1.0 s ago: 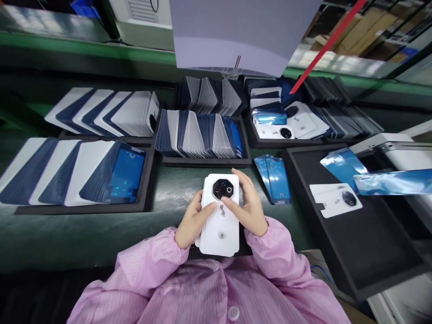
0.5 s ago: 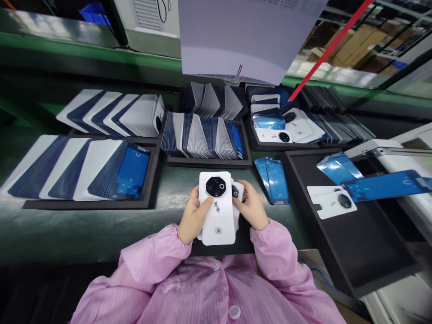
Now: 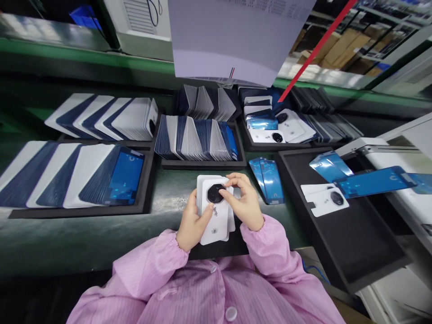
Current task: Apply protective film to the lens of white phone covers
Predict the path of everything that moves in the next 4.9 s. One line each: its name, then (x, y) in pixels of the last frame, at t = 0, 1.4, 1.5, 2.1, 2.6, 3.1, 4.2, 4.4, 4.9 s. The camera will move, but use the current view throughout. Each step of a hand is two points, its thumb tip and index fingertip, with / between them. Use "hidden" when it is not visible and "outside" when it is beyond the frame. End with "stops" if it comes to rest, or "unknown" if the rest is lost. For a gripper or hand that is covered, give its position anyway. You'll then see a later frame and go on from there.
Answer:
white phone cover: (215, 212) (214, 208) (214, 208) (214, 209) (214, 209) (214, 209) (232, 218) (232, 218) hidden
right hand: (221, 190)/(225, 187) (216, 214)/(212, 215) (217, 215)/(213, 214) (220, 215)/(213, 215) unknown

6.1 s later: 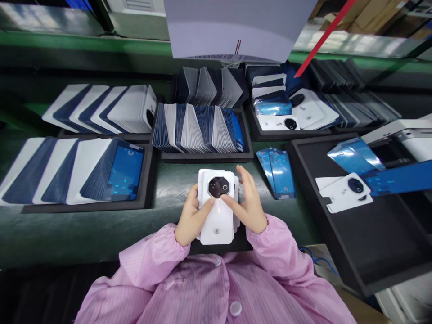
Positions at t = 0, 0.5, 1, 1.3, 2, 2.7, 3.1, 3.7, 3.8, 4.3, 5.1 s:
white phone cover: (218, 208) (256, 188) (235, 216) (235, 216) hidden hidden hidden hidden hidden hidden hidden
white phone cover: hidden (215, 206) (217, 208) (219, 209) (216, 207) (217, 207) (220, 208) (236, 205) (234, 206) (235, 219) hidden
white phone cover: hidden hidden hidden hidden hidden hidden hidden (212, 203) (213, 203) (219, 209) (216, 209)
left hand: (215, 197)/(207, 184) (209, 194)/(202, 184) (215, 201)/(207, 185) (218, 203)/(211, 186) (212, 197)/(205, 184) (213, 197)/(205, 185) (215, 199)/(208, 185) (206, 192)/(198, 181) (207, 192)/(199, 181) (218, 204)/(211, 186) (214, 196)/(207, 185)
right hand: (223, 197)/(235, 170) (261, 178)/(274, 163) (232, 190)/(236, 184) (231, 192)/(234, 194) (227, 215)/(220, 218) (229, 210)/(223, 213) (228, 196)/(234, 174) (233, 190)/(236, 178) (229, 192)/(233, 184) (230, 192)/(234, 190) (223, 210)/(220, 213)

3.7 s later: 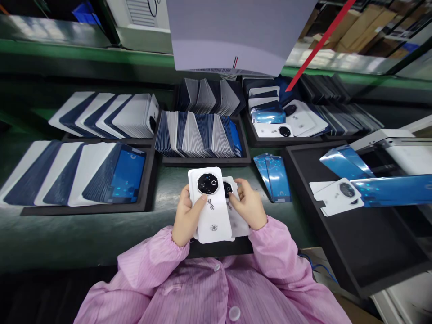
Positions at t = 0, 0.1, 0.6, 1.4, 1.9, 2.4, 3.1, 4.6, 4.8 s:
white phone cover: (234, 208) (233, 209) (234, 220) hidden hidden hidden hidden hidden hidden
white phone cover: (212, 204) (213, 205) (219, 211) (216, 210) (216, 210) (216, 209) (217, 210) (235, 222) hidden
left hand: (206, 194)/(198, 184) (208, 194)/(200, 184) (218, 207)/(211, 189) (214, 198)/(207, 188) (214, 199)/(206, 188) (215, 199)/(206, 187) stops
right hand: (232, 194)/(235, 181) (228, 196)/(232, 188) (229, 194)/(233, 193) (222, 211)/(220, 214) (222, 217)/(217, 217) (223, 217)/(217, 218) (222, 207)/(234, 181) (229, 202)/(232, 205) (223, 209)/(223, 215)

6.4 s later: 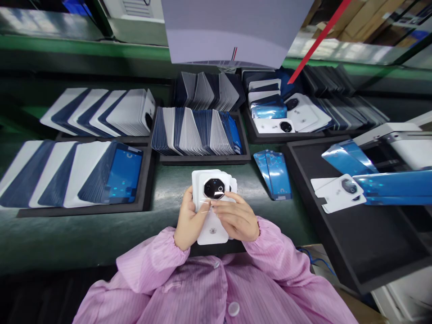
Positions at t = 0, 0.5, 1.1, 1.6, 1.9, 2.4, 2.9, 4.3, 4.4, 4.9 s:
stack of white phone covers: (211, 208) (216, 212) (207, 207) (212, 210) (211, 206) (209, 202) (211, 202) (206, 203) (202, 198) (210, 209)
white phone cover: (213, 208) (220, 212) (229, 207) (228, 198) (228, 198) (228, 198) (228, 198) (228, 198) (228, 198) hidden
white phone cover: hidden hidden (209, 206) (215, 211) (213, 206) (211, 203) (213, 202) (250, 204) (252, 206) (231, 199)
left hand: (210, 199)/(202, 187) (216, 202)/(209, 189) (205, 195)/(197, 184) (212, 201)/(204, 186) (209, 194)/(201, 184) (205, 192)/(198, 183) (207, 195)/(197, 184) (202, 190)/(196, 182) (196, 187)/(189, 180) (212, 198)/(203, 185)
right hand: (222, 217)/(214, 221) (222, 200)/(234, 172) (226, 194)/(235, 177) (223, 187)/(227, 189) (217, 206)/(214, 210) (217, 209)/(207, 208) (219, 211)/(209, 210) (257, 177)/(257, 176) (255, 177)/(255, 177) (225, 182)/(227, 178)

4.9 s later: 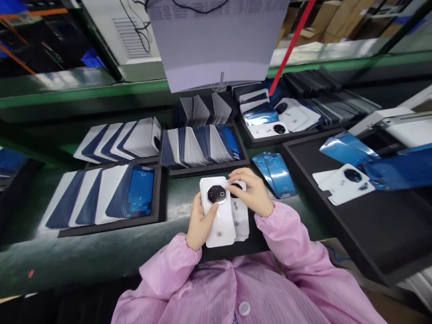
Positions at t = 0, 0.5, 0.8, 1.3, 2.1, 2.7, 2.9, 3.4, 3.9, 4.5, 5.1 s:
stack of white phone covers: (217, 212) (221, 212) (216, 208) (215, 208) (216, 207) (211, 204) (212, 206) (225, 209) (216, 209) stops
white phone cover: (219, 212) (222, 212) (216, 208) (216, 208) (217, 208) (254, 190) (233, 208) (235, 197) stops
left hand: (218, 202)/(209, 192) (222, 205)/(213, 193) (216, 200)/(207, 192) (215, 200)/(207, 192) (215, 201)/(207, 191) (206, 198)/(199, 190) (209, 198)/(202, 190) (223, 211)/(217, 197) (213, 200)/(208, 192) stops
right hand: (227, 186)/(229, 182) (226, 193)/(229, 195) (222, 212)/(219, 215) (222, 215)/(218, 214) (223, 214)/(217, 215) (255, 175)/(259, 166) (232, 190)/(235, 181) (228, 194)/(232, 194) (222, 219)/(218, 220) (223, 218)/(218, 217) (225, 208)/(218, 206)

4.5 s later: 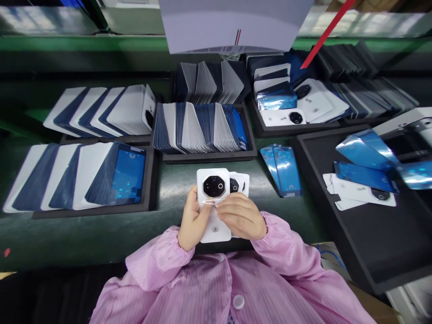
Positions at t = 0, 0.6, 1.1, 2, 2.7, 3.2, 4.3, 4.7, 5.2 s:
stack of white phone covers: (215, 206) (216, 207) (230, 212) hidden hidden hidden hidden hidden hidden
white phone cover: hidden hidden (231, 214) (263, 193) (238, 196) stops
white phone cover: hidden hidden hidden (214, 208) (226, 217) (220, 211) stops
left hand: (213, 198)/(207, 186) (215, 199)/(209, 187) (227, 227)/(219, 198) (216, 195)/(214, 186) (227, 211)/(227, 197) (220, 199)/(215, 190) stops
right hand: (223, 220)/(217, 219) (225, 208)/(219, 207) (233, 195)/(235, 182) (268, 178)/(273, 165) (235, 194)/(238, 192) (228, 222)/(222, 222) stops

